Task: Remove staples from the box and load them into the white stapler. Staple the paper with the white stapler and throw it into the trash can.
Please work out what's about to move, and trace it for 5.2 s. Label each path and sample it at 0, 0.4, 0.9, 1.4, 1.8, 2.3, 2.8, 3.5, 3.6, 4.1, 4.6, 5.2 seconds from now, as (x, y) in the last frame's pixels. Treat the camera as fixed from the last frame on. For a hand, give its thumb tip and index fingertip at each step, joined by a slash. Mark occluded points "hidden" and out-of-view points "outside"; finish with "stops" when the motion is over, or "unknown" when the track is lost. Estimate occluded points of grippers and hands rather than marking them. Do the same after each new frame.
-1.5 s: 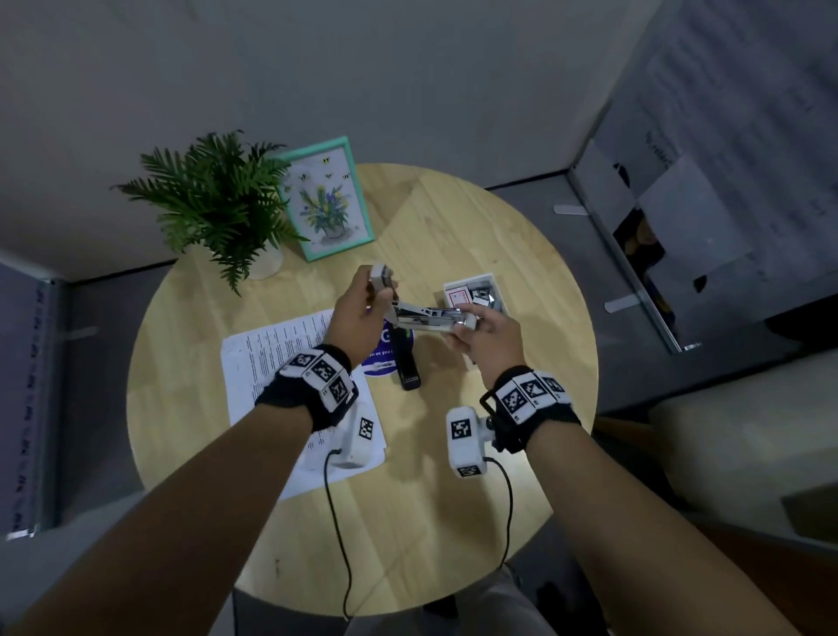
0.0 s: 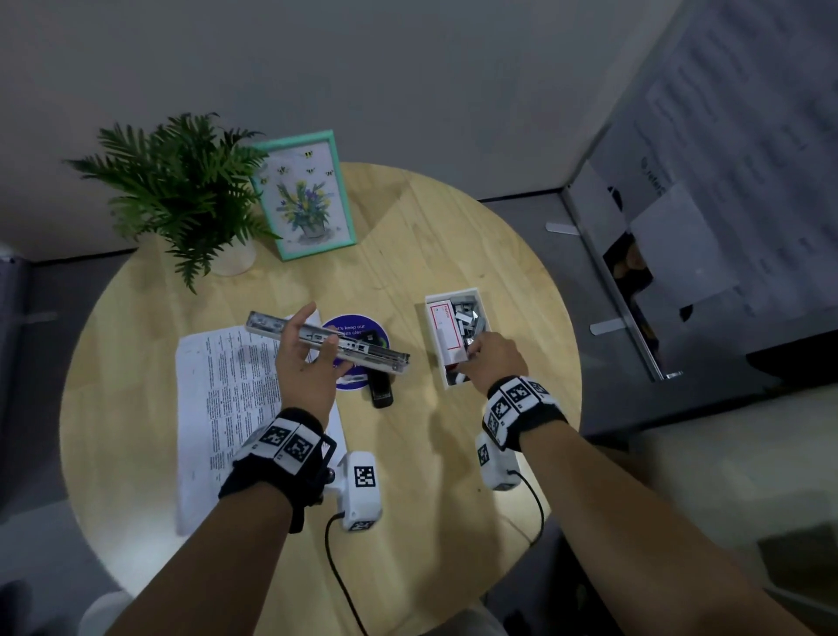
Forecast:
white stapler: (330, 342) (334, 340) (341, 343) (337, 343) (332, 338) (330, 338) (337, 329) (358, 359) (354, 370) (341, 385) (371, 366) (384, 368)
paper with printed table: (245, 413) (245, 413) (245, 413) (245, 413) (245, 413) (245, 413) (245, 413) (245, 413) (245, 413) (237, 421) (267, 424) (259, 428)
strip of staples: hidden (464, 341) (413, 337) (400, 338) (397, 336) hidden hidden hidden hidden hidden hidden hidden
left hand: (334, 337)/(317, 307) (338, 334)/(319, 305) (343, 335)/(318, 309) (334, 334)/(311, 309) (332, 330)/(307, 306) (323, 331)/(299, 305) (336, 322)/(319, 290) (354, 370)/(367, 328) (335, 369)/(354, 330) (269, 345)/(292, 338) (284, 355)/(276, 315) (236, 324)/(235, 330)
right hand: (460, 365)/(471, 360) (477, 337)/(473, 330) (416, 344)/(418, 333) (402, 343)/(404, 334) (392, 345)/(386, 329) (415, 328)/(414, 317) (407, 340)/(402, 331) (385, 308)/(363, 359) (366, 315)/(327, 368) (314, 398)/(316, 389) (345, 364)/(351, 361) (374, 343)/(375, 351)

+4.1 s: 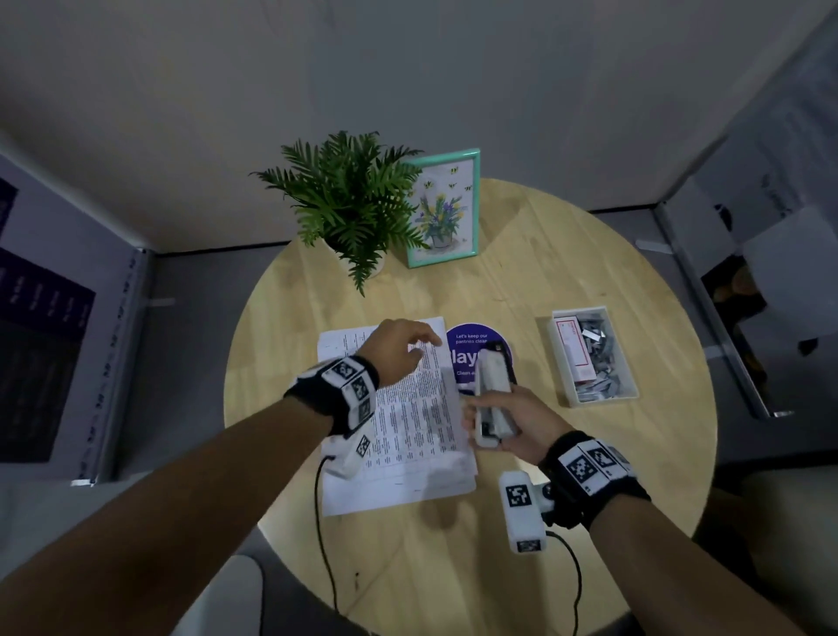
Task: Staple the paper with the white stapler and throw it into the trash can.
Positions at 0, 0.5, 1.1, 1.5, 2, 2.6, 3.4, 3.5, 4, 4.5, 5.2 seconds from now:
white stapler: (492, 393) (518, 376) (532, 380) (488, 344) (439, 303) (448, 291) (489, 293) (500, 309) (473, 345) (481, 335) (479, 339)
paper with printed table: (397, 417) (401, 422) (401, 425) (393, 429) (410, 440) (444, 443) (411, 398) (404, 389) (427, 326) (449, 307) (430, 335)
left hand: (418, 348)/(437, 344) (413, 358)/(404, 319) (376, 325)/(375, 330) (352, 336)/(357, 342) (347, 377)/(364, 346) (384, 383)/(397, 353) (375, 359)/(361, 310) (367, 351)/(372, 322) (373, 362)/(407, 346) (375, 358)/(405, 338) (377, 353)/(394, 317)
right hand: (468, 402)/(465, 394) (493, 373)/(498, 371) (524, 355)/(526, 363) (480, 314)/(478, 325) (434, 259)/(422, 277) (431, 246)/(424, 294) (473, 246)/(478, 266) (486, 260)/(497, 280) (438, 321)/(457, 330) (431, 330)/(460, 321) (443, 319)/(465, 320)

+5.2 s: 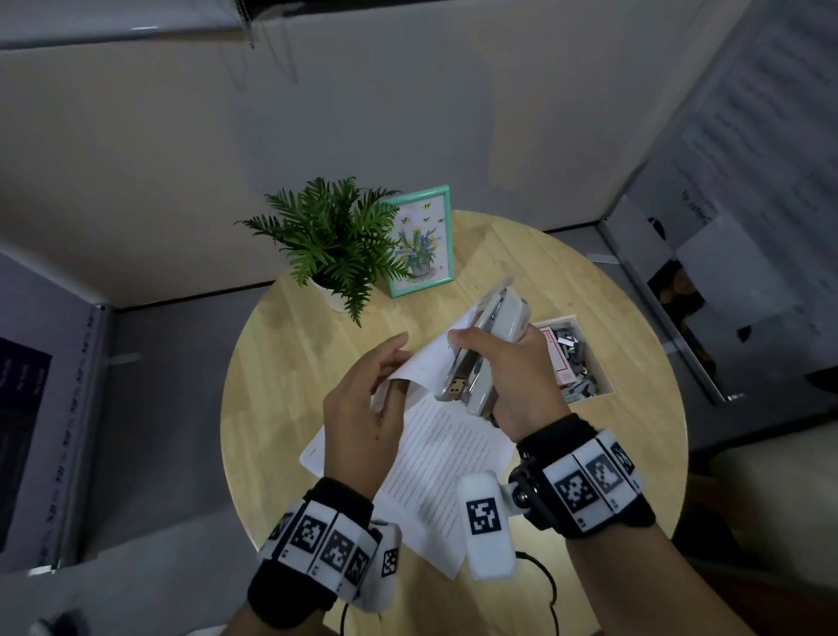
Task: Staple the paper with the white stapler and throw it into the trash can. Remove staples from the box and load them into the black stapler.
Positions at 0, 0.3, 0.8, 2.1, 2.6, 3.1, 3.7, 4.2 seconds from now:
white stapler: (487, 349) (509, 345) (520, 356) (525, 378) stops
paper with printed table: (443, 351) (423, 361) (385, 348) (17, 465) (212, 511) (257, 501) hidden hidden
left hand: (392, 375)/(404, 340) (355, 331)/(367, 338) (289, 343)/(298, 341) outside (182, 494)/(188, 464) (220, 473)/(215, 459) (192, 407)/(210, 401) (486, 394)/(505, 369)
right hand: (449, 336)/(469, 335) (477, 334)/(499, 313) (512, 356)/(524, 340) (152, 465)/(147, 485) (228, 556)/(237, 556) (278, 515)/(257, 533) (223, 521)/(221, 516) (544, 418)/(532, 422)

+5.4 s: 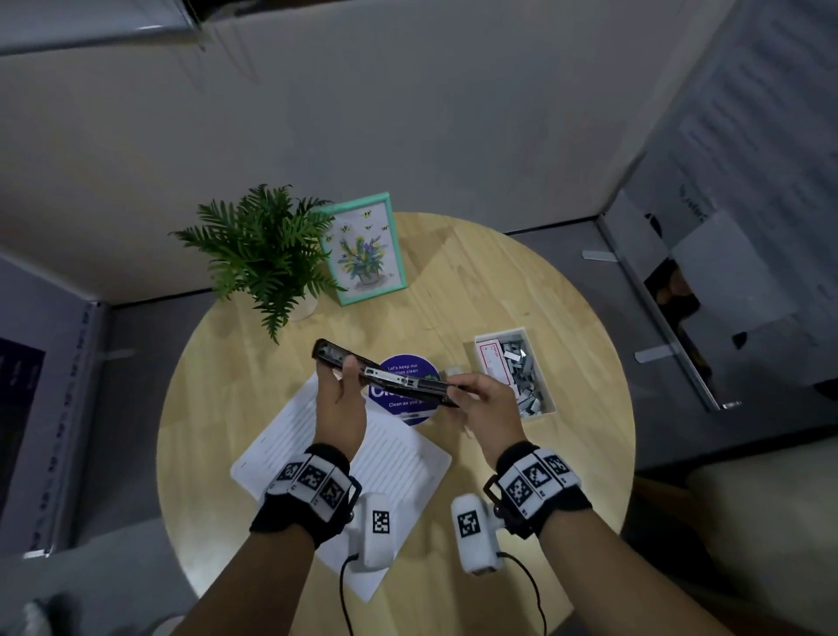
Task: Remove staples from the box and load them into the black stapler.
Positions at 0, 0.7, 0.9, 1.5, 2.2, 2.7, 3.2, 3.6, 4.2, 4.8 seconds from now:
black stapler: (386, 375) (392, 410) (390, 411) (392, 405) (405, 391) (404, 375) (394, 368) (389, 364) (385, 364) (378, 363)
strip of staples: hidden hidden hidden hidden (533, 389) (482, 375) (454, 383) (446, 378) (441, 374) (436, 370)
left hand: (348, 355)/(344, 343) (388, 397)/(379, 371) (396, 407)/(381, 372) (398, 399)/(381, 366) (409, 383)/(392, 351) (400, 368)/(387, 340) (384, 365)/(371, 337) (378, 363)/(362, 335) (373, 362)/(354, 335) (363, 359)/(343, 334)
right hand: (450, 395)/(445, 386) (463, 428)/(459, 431) (537, 409)/(525, 409) (527, 402)/(526, 401) (530, 395)/(540, 392) (476, 386)/(478, 372) (447, 391)/(449, 377) (440, 384)/(440, 370) (436, 389)/(433, 362) (464, 357)/(463, 341)

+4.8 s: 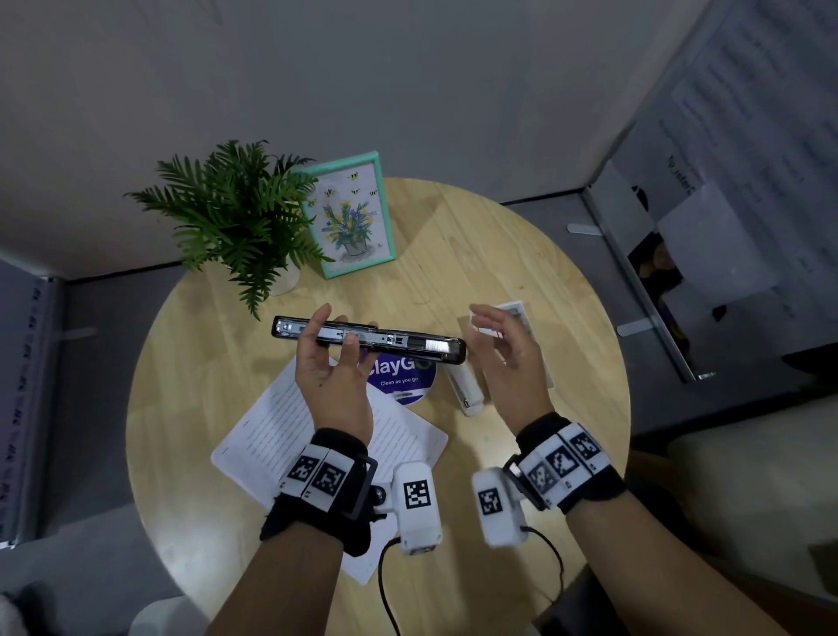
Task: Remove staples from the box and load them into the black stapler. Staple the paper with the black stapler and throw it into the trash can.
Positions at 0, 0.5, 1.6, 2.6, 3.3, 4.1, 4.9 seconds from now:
black stapler: (371, 340) (398, 339) (435, 401) (452, 341) (373, 276) (382, 269) (449, 308)
paper with printed paragraphs: (321, 452) (321, 452) (349, 459) (377, 466) (345, 428) (420, 421) (367, 388)
left hand: (357, 336)/(334, 308) (365, 338)/(379, 303) (302, 384)/(281, 359) (314, 414)/(334, 410) (278, 360)/(298, 348) (324, 361)/(348, 345) (308, 349)/(310, 342)
right hand: (468, 332)/(467, 315) (457, 339)/(430, 348) (426, 385)/(411, 395) (438, 306)/(440, 317) (364, 219)/(358, 260) (341, 213)/(356, 266) (423, 251)/(421, 269)

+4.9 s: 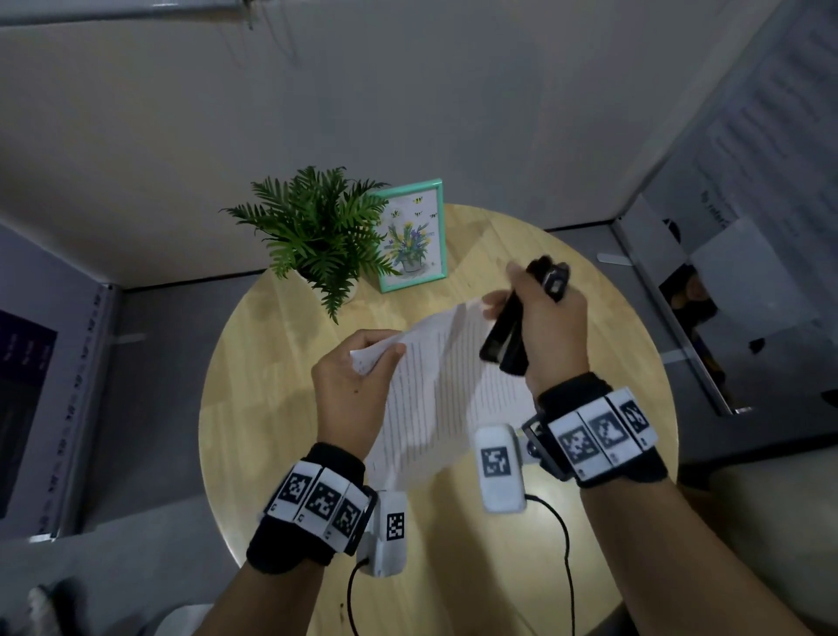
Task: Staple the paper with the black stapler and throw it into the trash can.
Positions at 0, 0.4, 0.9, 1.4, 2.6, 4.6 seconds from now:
black stapler: (524, 316) (490, 361) (489, 362) (499, 352) (493, 410) (493, 410)
paper with printed paragraphs: (443, 387) (446, 356) (445, 364) (445, 363) (356, 403) (250, 483)
left hand: (398, 347)/(401, 340) (415, 385)/(433, 368) (419, 387)/(442, 369) (391, 390)/(417, 339) (264, 366)/(272, 367) (203, 478)/(201, 464)
right hand: (509, 263)/(505, 279) (453, 336)/(477, 344) (446, 363)/(471, 348) (470, 330)/(485, 331) (478, 248)/(466, 253) (242, 514)/(248, 517)

